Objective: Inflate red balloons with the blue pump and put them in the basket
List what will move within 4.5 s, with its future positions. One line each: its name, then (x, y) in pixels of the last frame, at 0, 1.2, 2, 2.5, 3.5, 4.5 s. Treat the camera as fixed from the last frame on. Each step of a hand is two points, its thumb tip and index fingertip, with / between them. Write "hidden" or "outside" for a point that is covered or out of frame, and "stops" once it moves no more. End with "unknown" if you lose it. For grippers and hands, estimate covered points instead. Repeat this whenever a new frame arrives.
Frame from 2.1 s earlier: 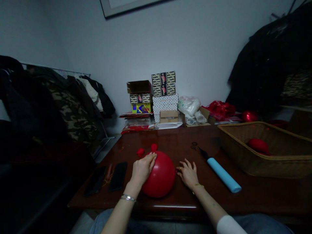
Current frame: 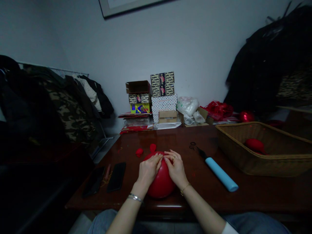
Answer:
right hand: (166, 158)/(163, 158) (169, 160)/(166, 164) (166, 153)/(165, 148) (162, 159)/(163, 150) (159, 163)/(158, 156) (162, 162)/(159, 161)

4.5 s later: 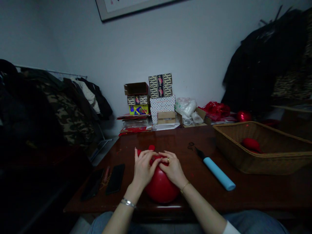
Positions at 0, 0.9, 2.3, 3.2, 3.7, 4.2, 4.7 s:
inflated red balloon: (163, 180) (162, 182) (161, 183) (160, 185) stops
left hand: (158, 159)/(159, 157) (159, 165)/(163, 162) (160, 169)/(159, 170) (157, 169)/(156, 169) (159, 175)/(158, 174) (158, 179)/(155, 179) (157, 179)/(155, 177)
right hand: (160, 163)/(157, 162) (161, 166)/(159, 168) (156, 172)/(161, 176) (157, 177)/(156, 177) (155, 177)/(158, 179) (154, 182)/(155, 183) (154, 183)/(154, 182)

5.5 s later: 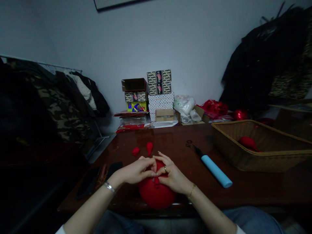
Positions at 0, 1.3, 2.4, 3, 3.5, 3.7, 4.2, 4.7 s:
inflated red balloon: (157, 185) (160, 184) (163, 175) (167, 178) (168, 179) (168, 179) (166, 179) (169, 180)
left hand: (156, 174)/(154, 174) (148, 169)/(150, 178) (161, 161)/(163, 161) (164, 164)/(170, 158) (163, 166)/(170, 161) (164, 167)/(172, 160) (158, 161)/(162, 160) (157, 158)/(158, 152)
right hand: (155, 180)/(154, 179) (161, 166)/(160, 167) (164, 166)/(159, 160) (166, 163)/(161, 160) (166, 164)/(163, 162) (164, 163)/(161, 160) (168, 162)/(166, 164) (163, 164)/(157, 159)

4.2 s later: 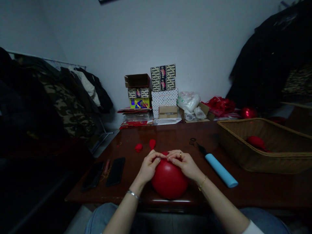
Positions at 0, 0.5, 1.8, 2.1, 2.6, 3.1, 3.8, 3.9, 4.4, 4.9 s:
inflated red balloon: (169, 177) (172, 178) (171, 178) (170, 179) (166, 177) (166, 177) (164, 171) stops
left hand: (160, 158)/(165, 157) (160, 156)/(161, 149) (161, 158)/(161, 156) (164, 157)/(164, 154) (160, 166)/(163, 159) (162, 163)/(164, 162) (159, 160)/(160, 158) (158, 161)/(159, 157) (160, 164)/(163, 153) (159, 160)/(162, 153)
right hand: (171, 160)/(169, 161) (166, 162)/(160, 157) (166, 159)/(165, 155) (162, 162)/(161, 161) (164, 162)/(164, 163) (166, 163)/(163, 164) (166, 162)/(164, 162) (167, 161)/(165, 161) (168, 161)/(163, 159) (166, 163)/(163, 161)

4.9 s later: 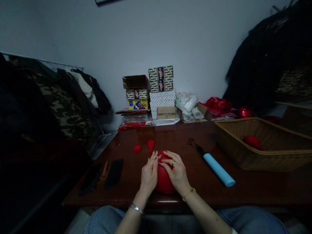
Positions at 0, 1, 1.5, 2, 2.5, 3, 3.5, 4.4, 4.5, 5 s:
inflated red balloon: (165, 172) (165, 163) (182, 152) (204, 144) (229, 140) (241, 124) (257, 127) (267, 130) (264, 131) (264, 132)
left hand: (157, 161)/(161, 153) (167, 164)/(172, 155) (172, 159)/(178, 151) (186, 151)/(193, 144) (210, 144)/(217, 140) (228, 133)/(235, 128) (240, 131)/(246, 125) (253, 131)/(255, 128) (253, 131)/(254, 129) (254, 135)/(252, 135)
right hand: (164, 163)/(162, 162) (168, 166)/(167, 153) (180, 158)/(175, 153) (196, 151)/(192, 144) (217, 145)/(218, 137) (236, 134)/(237, 125) (249, 133)/(251, 124) (259, 134)/(258, 125) (259, 135)/(259, 124) (261, 136)/(261, 127)

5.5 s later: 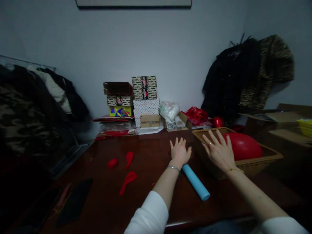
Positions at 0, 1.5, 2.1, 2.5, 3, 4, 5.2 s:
blue hand pump: (194, 179) (194, 179) (187, 171) (165, 174) (149, 182) (145, 184) (139, 186)
deflated red balloon: (130, 158) (130, 158) (130, 158) (128, 161) (131, 163) (127, 169) (110, 166)
left hand: (191, 147)/(187, 140) (133, 163)/(127, 162) (128, 164)/(129, 165) (127, 159)/(128, 157) (129, 161)/(129, 159) (131, 166)/(134, 163) (116, 160)/(118, 164)
right hand: (204, 145)/(203, 135) (174, 167)/(173, 159) (187, 174)/(186, 163) (168, 175)/(165, 163) (152, 185)/(147, 170) (148, 186)/(144, 171) (149, 196)/(149, 181)

